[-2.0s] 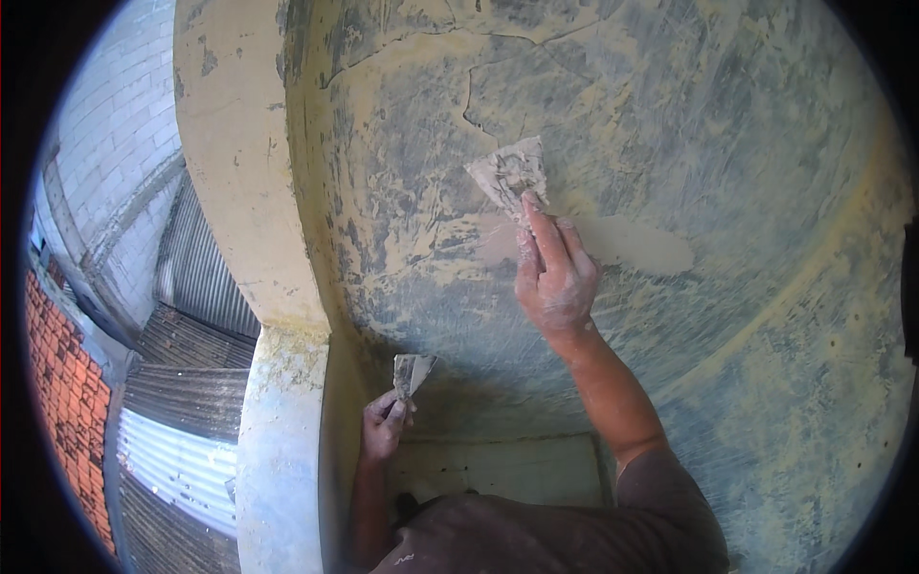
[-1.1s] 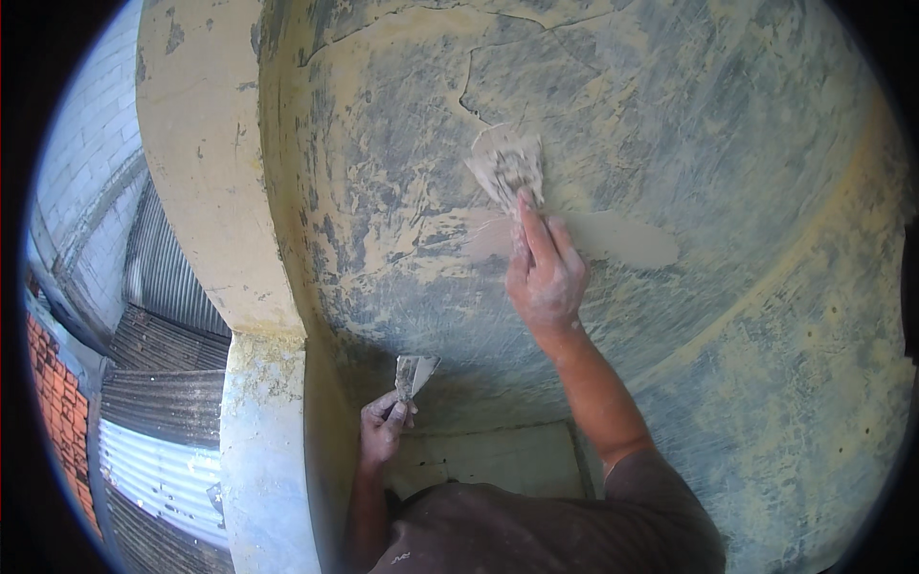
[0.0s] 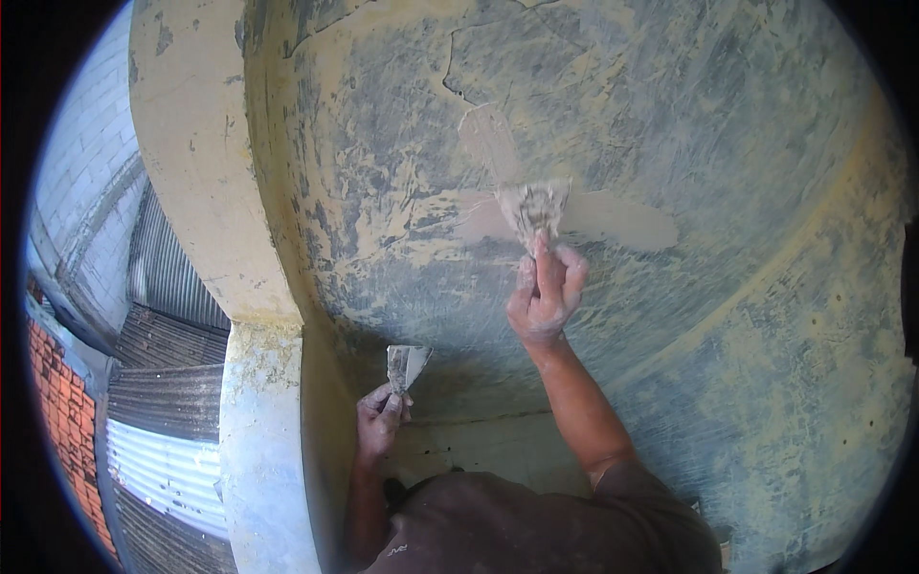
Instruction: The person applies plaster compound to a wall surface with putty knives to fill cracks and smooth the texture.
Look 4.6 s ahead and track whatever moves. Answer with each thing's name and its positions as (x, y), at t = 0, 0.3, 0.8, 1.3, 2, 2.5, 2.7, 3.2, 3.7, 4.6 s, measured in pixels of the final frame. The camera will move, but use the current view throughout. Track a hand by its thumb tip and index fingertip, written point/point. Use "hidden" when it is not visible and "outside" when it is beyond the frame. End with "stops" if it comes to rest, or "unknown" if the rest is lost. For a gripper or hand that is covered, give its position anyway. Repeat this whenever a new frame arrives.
wide putty knife with white handle: (538, 230) (493, 170) (491, 181) (510, 207) (506, 258) (513, 267) (493, 163) (527, 253) (518, 274) (582, 233)
right hand: (527, 258)/(534, 230) (499, 223)/(491, 184) (497, 233)/(496, 193) (508, 251)/(510, 216) (501, 290)/(509, 261) (503, 298)/(512, 271) (492, 223)/(502, 179) (514, 299)/(524, 264) (504, 303)/(515, 277) (605, 259)/(588, 241)

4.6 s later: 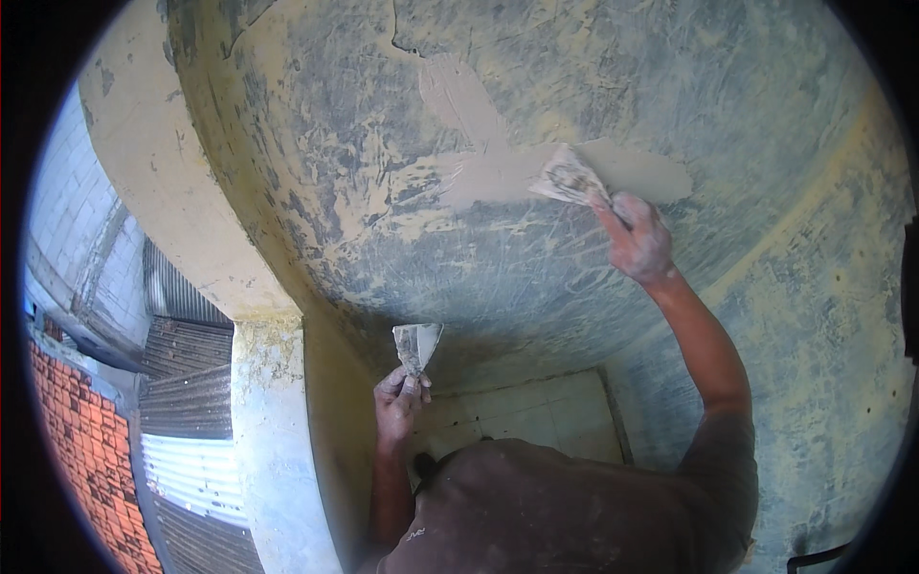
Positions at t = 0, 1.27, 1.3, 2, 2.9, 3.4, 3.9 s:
wide putty knife with white handle: (586, 189) (572, 295) (561, 299) (581, 370) (622, 357) (530, 136) (507, 121)
narrow putty knife with dark handle: (415, 362) (481, 325) (491, 320) (534, 318) (432, 358) (438, 368) (442, 350)
left hand: (409, 374)/(423, 378) (479, 341)/(490, 349) (488, 335)/(498, 345) (537, 332)/(540, 331) (437, 368)/(435, 377) (443, 382)/(448, 385) (443, 362)/(449, 366)
right hand: (614, 216)/(593, 197) (577, 314)/(576, 292) (562, 323)/(561, 301) (600, 386)/(579, 373) (646, 371)/(615, 368) (533, 195)/(535, 152) (520, 181)/(515, 135)

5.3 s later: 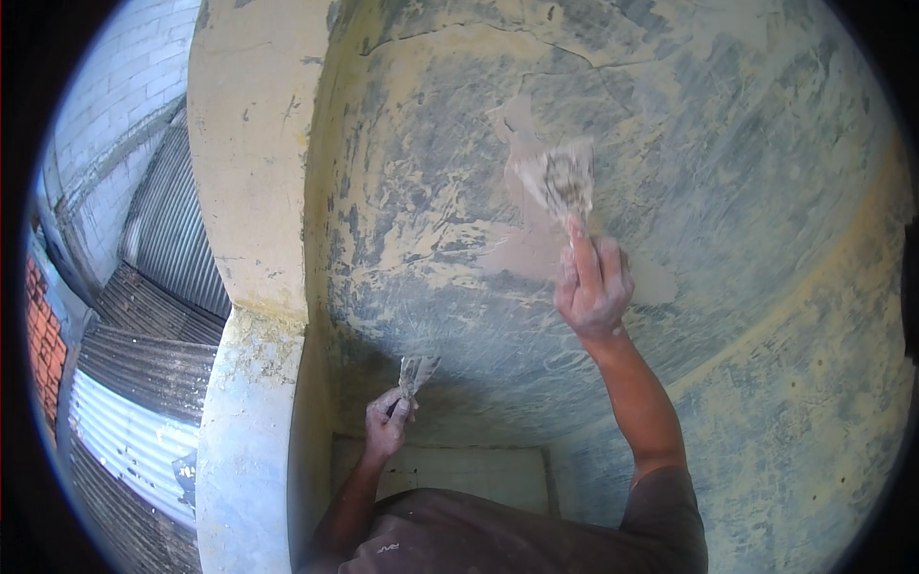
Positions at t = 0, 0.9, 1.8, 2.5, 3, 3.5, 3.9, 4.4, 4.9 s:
wide putty knife with white handle: (569, 204) (567, 216) (575, 189) (583, 157) (563, 315) (519, 405) (545, 453) (575, 471) (619, 365)
narrow putty knife with dark handle: (409, 387) (410, 391) (406, 390) (416, 378) (459, 366) (487, 392) (519, 400) (519, 434) (436, 412)
left hand: (407, 399)/(416, 403) (407, 402)/(414, 409) (404, 402)/(412, 410) (416, 390)/(425, 396) (452, 383)/(460, 387) (483, 408)/(486, 411) (521, 410)/(520, 407) (501, 431)/(529, 429) (435, 429)/(437, 428)
right hand: (571, 252)/(570, 216) (573, 266)/(570, 226) (586, 244)/(580, 203) (624, 194)/(594, 161) (574, 348)/(568, 325) (530, 431)/(526, 415) (565, 460)/(546, 457) (588, 475)/(568, 480) (618, 392)/(617, 364)

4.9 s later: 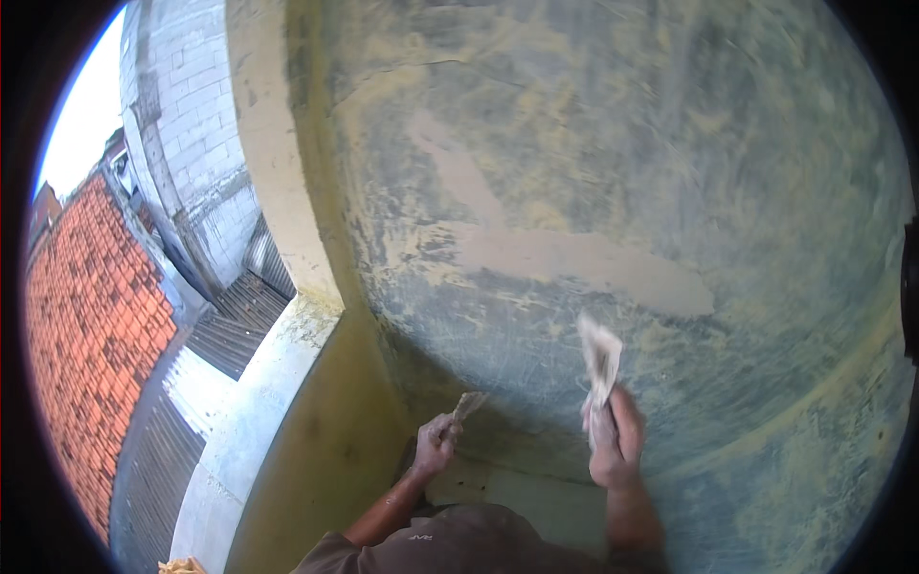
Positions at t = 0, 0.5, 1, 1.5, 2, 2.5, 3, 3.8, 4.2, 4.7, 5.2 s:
wide putty knife with white handle: (602, 376) (502, 151) (523, 179) (506, 166) (530, 173) (523, 130) (467, 145) (496, 118) (500, 114) (519, 217) (510, 232)
narrow putty knife with dark handle: (459, 413) (469, 403) (476, 401) (471, 402) (469, 397) (473, 404) (477, 408) (483, 413) (477, 412) stops
left hand: (455, 428)/(457, 429) (461, 415)/(467, 409) (466, 410)/(472, 407) (460, 411)/(468, 408) (458, 407)/(466, 413) (464, 413)/(470, 420) (468, 418)/(471, 426) (471, 421)/(479, 427) (466, 421)/(469, 430) stops
right hand: (598, 409)/(597, 373) (544, 192)/(494, 156) (551, 222)/(516, 182) (537, 218)/(497, 174) (563, 216)/(515, 173) (569, 155)/(518, 131) (516, 138)/(471, 141) (535, 118)/(495, 123) (537, 120)/(495, 121) (544, 257)/(507, 222) (523, 268)/(508, 234)

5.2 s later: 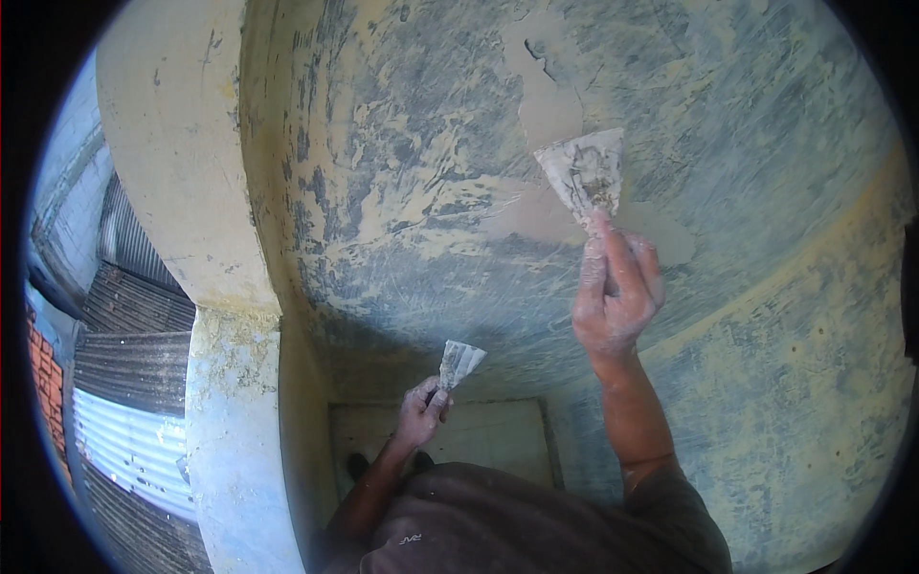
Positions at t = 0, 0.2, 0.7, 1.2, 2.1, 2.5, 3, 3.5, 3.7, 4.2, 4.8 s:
wide putty knife with white handle: (593, 204) (591, 170) (567, 196) (558, 170) (591, 164) (594, 197) (610, 209) (583, 210) (604, 163) (591, 230) (540, 244)
narrow putty knife with dark handle: (451, 376) (456, 374) (449, 370) (455, 376) (445, 365) (441, 363) (429, 356) stops
left hand: (444, 391)/(450, 397) (450, 386)/(456, 393) (441, 384)/(447, 391) (446, 389)/(455, 389) (440, 378)/(446, 384) (435, 376)/(442, 382) (426, 370)/(432, 373) stops
right hand: (599, 245)/(606, 211) (590, 205)/(639, 159) (564, 228)/(596, 181) (555, 213)/(591, 167) (582, 206)/(617, 156) (588, 233)/(622, 187) (597, 248)/(626, 204) (580, 239)/(608, 198) (593, 208)/(630, 164) (575, 257)/(603, 230) (540, 270)/(569, 244)

